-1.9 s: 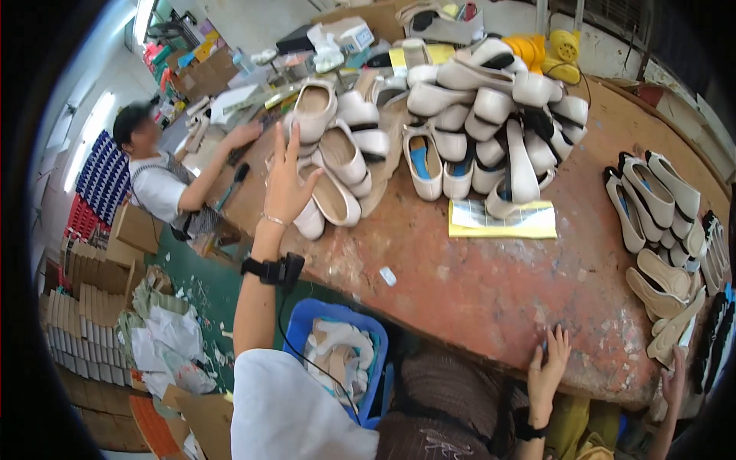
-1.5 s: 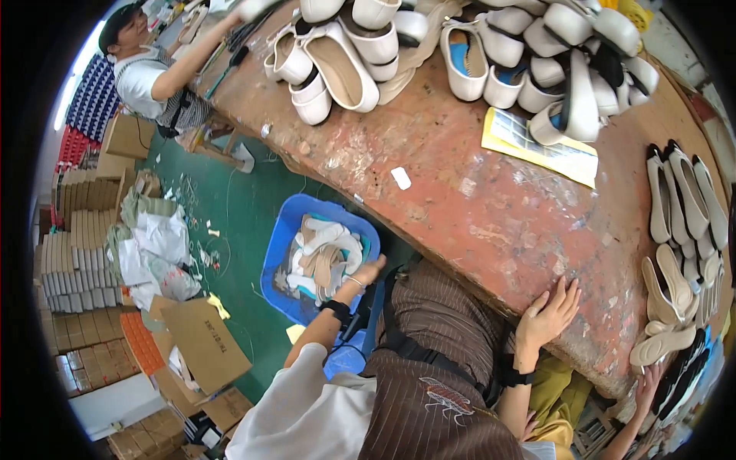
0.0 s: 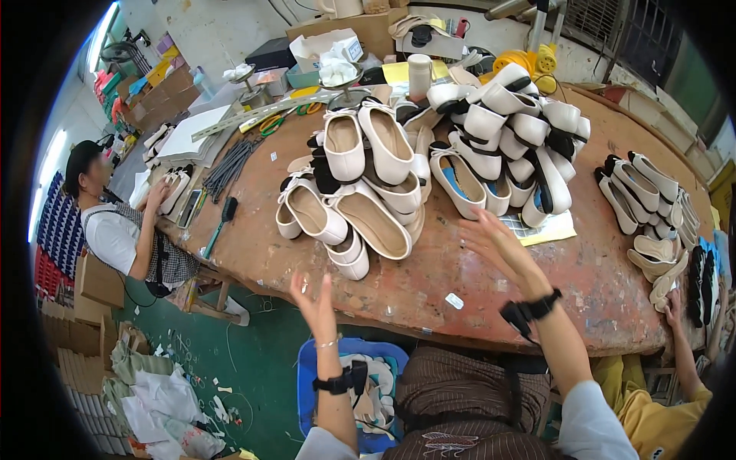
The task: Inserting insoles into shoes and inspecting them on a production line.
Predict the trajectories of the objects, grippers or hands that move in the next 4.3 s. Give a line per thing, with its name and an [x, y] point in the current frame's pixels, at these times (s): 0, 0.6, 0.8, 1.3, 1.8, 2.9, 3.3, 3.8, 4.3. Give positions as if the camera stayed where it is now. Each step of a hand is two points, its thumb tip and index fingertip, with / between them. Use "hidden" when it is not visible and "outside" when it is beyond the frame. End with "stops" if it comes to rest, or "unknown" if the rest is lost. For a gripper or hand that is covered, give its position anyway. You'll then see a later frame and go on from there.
stack of cream ballet flats: [351, 184] [347, 201] [306, 189] [272, 194] [278, 185] stops
bunch of beige insoles: hidden [376, 100] [376, 100] [376, 100] [375, 131] [591, 207] [590, 268] [622, 281] [622, 281]
beige insole with white underside: hidden hidden hidden hidden hidden [523, 246] [523, 246] [527, 265] [603, 249]
beige insole with white underside: hidden hidden hidden hidden hidden [482, 213] [484, 226] [505, 260] [566, 272]
left hand: [326, 278]/[296, 271] [341, 257]/[325, 245] [280, 252]/[266, 239] [216, 199]/[204, 193] [343, 202]/[346, 178] [329, 210]/[318, 191] [494, 279]/[482, 239] [501, 293]/[475, 249] [567, 237]/[578, 215]
right hand: [482, 216]/[471, 211] [402, 211]/[399, 173] [349, 208]/[355, 160] [354, 154]/[371, 140] [372, 143]/[392, 135] [588, 218]/[591, 197] [605, 250]/[618, 241] [564, 306]/[567, 274] [617, 267]/[626, 250]

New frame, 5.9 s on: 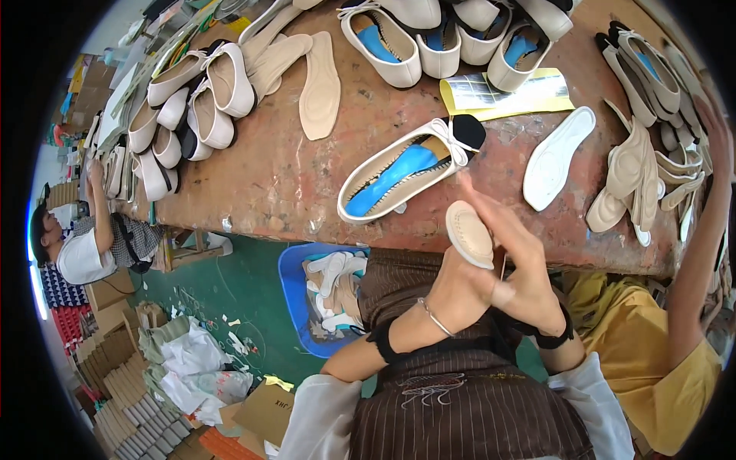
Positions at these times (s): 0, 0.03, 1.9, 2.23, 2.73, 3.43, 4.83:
beige insole with white underside: [469, 233] [473, 233] [424, 215] [421, 202] [429, 192] [435, 202] [363, 184]
cream flat with black toe: [408, 169] [408, 169] [403, 207] [406, 201] [427, 203] [436, 196] [375, 187]
left hand: [496, 247]/[462, 177] [501, 252]/[467, 179] [354, 233]/[345, 215] [355, 229]/[348, 219] [433, 226]/[402, 194] [450, 245]/[384, 177] [333, 250]/[317, 216]
right hand: [469, 287]/[483, 197] [463, 276]/[473, 195] [361, 249]/[351, 241] [389, 236]/[374, 223] [433, 244]/[463, 194] [438, 165]/[462, 133] [565, 146]/[582, 139]

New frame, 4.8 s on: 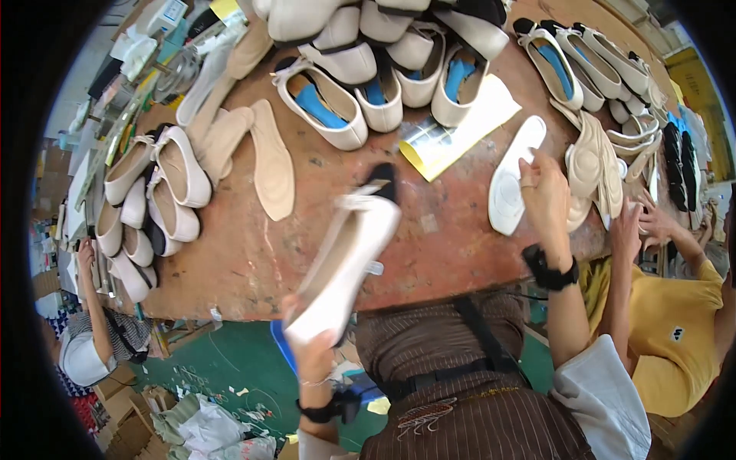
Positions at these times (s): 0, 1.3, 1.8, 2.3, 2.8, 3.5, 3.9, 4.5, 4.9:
beige insole with white underside: [336, 255] [150, 207] stops
beige insole with white underside: [514, 175] [413, 263] [389, 280] [395, 277] [389, 259] [405, 262] [402, 257] [404, 255] [380, 260]
cream flat with black toe: [347, 255] [152, 199] stops
cream flat with black toe: [320, 106] [388, 269] [375, 274] [373, 274] [380, 264] [407, 249] [403, 250] [407, 247] [389, 251]
left hand: [326, 329]/[301, 296] [359, 311]/[326, 285] [373, 317]/[279, 291] [353, 316]/[323, 276] [369, 309]/[337, 283] [432, 322]/[419, 304] [426, 329]/[416, 307] [430, 319]/[423, 293] [366, 297]/[338, 264]
right hand: [519, 165]/[534, 152] [389, 293]/[370, 285] [361, 306]/[344, 294] [355, 319]/[330, 304] [390, 278]/[377, 261] [412, 256]/[400, 223] [415, 284]/[408, 240] [402, 241]/[397, 224] [563, 225]/[569, 209]

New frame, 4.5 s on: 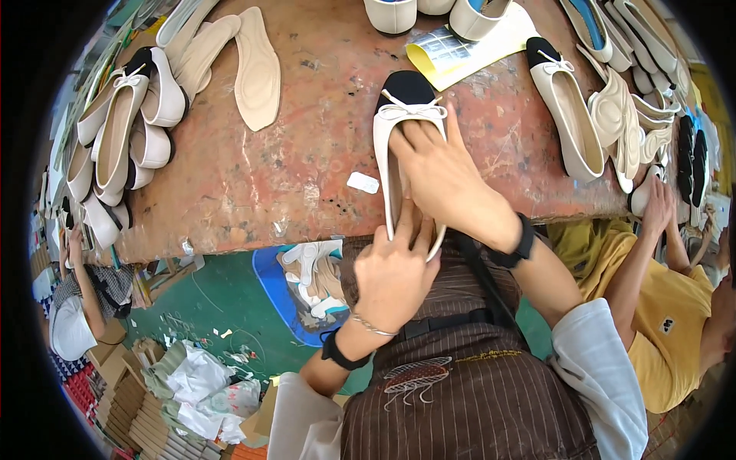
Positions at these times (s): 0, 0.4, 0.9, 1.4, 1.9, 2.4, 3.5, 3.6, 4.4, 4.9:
beige insole with white underside: [405, 172] [377, 176] [387, 153] [87, 174] hidden hidden hidden hidden hidden hidden
cream flat with black toe: [411, 161] [389, 162] [402, 133] [78, 149] [82, 101] hidden hidden hidden hidden hidden
cream flat with black toe: [566, 109] [575, 109] [421, 160] [100, 158] [108, 96] [72, 102] hidden hidden hidden hidden
beige insole with white underside: hidden hidden hidden [608, 90] [609, 83] [565, 148] [410, 190] [403, 191] [406, 179] [406, 164]
cream flat with black toe: hidden hidden hidden hidden hidden hidden [394, 185] [390, 185] [390, 180] [398, 169]
left hand: [429, 251]/[424, 220] [357, 219]/[326, 177] [348, 188]/[363, 168] [83, 204]/[65, 200] [97, 121]/[63, 132] outside [383, 243]/[273, 211] [383, 244]/[267, 217] [350, 232]/[327, 191] [372, 230]/[351, 206]
right hand: [405, 155]/[400, 135] [581, 171]/[590, 156] [392, 260]/[394, 244] [591, 83]/[619, 92] [628, 93]/[621, 84] [598, 149]/[566, 95] [375, 228]/[364, 216] [369, 229]/[358, 217] [359, 236]/[324, 227] [420, 186]/[389, 164]

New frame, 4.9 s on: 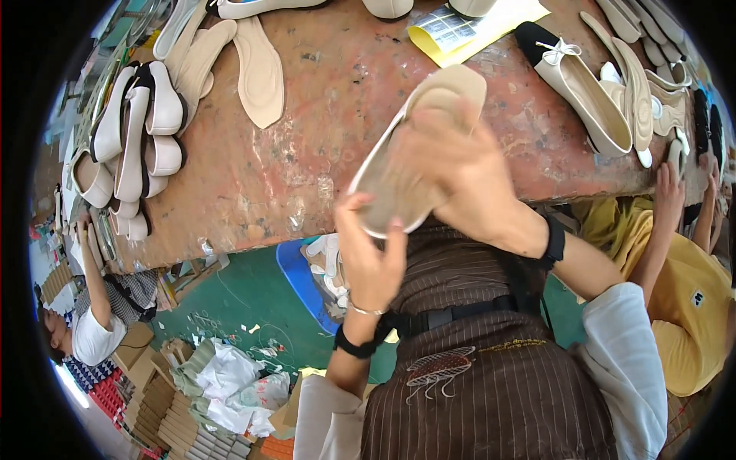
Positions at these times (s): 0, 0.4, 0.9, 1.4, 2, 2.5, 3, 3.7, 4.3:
beige insole with white underside: [420, 149] [435, 143] [434, 150] [440, 167] [440, 165] [445, 160] [435, 175] [51, 195] [88, 104]
cream flat with black toe: [412, 155] [433, 152] [433, 151] [438, 152] [442, 148] [445, 141] [434, 158] hidden [89, 102]
cream flat with black toe: [575, 89] [575, 89] [575, 89] [575, 89] [575, 89] [575, 89] [578, 94] [73, 199] [79, 160]
left hand: [389, 220]/[366, 197] [424, 177]/[398, 141] [405, 136]/[395, 149] [473, 243]/[406, 171] [468, 227]/[400, 165] [466, 224]/[412, 161] [413, 192]/[417, 155] [56, 190]/[51, 192] [212, 99]/[205, 41]
right hand: [436, 172]/[401, 151] [432, 163]/[470, 116] [445, 140]/[470, 122] [448, 190]/[439, 166] [423, 147]/[441, 100] [429, 119]/[436, 100] [593, 139]/[601, 145] [302, 57]/[307, 44] [257, 68]/[257, 74]

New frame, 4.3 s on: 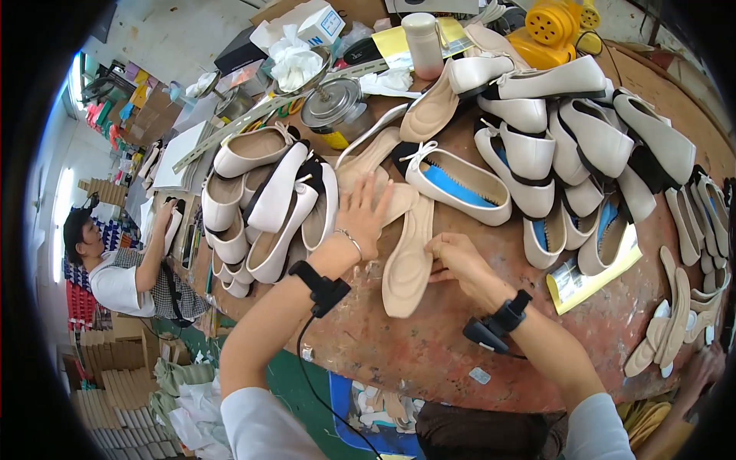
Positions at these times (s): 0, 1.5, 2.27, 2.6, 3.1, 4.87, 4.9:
loose pile of beige insoles: [394, 224] [600, 298] [641, 235] stops
pair of cream flats with black toes: hidden [423, 301] [383, 323] [205, 174] [188, 220] hidden hidden
beige insole with white underside: hidden [601, 399] [606, 319] [603, 337] [600, 359] [491, 388] [491, 387]
cream flat with black toe: [454, 182] [454, 182] [454, 182] [454, 182] [454, 182] [478, 377] [479, 376]
left hand: [372, 239]/[386, 182] [553, 351]/[584, 331] [362, 351]/[342, 347] [193, 226]/[176, 218] [478, 231]/[462, 182] [454, 418]/[440, 377] [452, 418]/[441, 378]
right hand: [425, 246]/[423, 251] [612, 397]/[605, 369] [607, 310]/[595, 293] [603, 344]/[601, 294] [637, 339]/[607, 311] [444, 408]/[432, 394] [442, 409]/[429, 395]

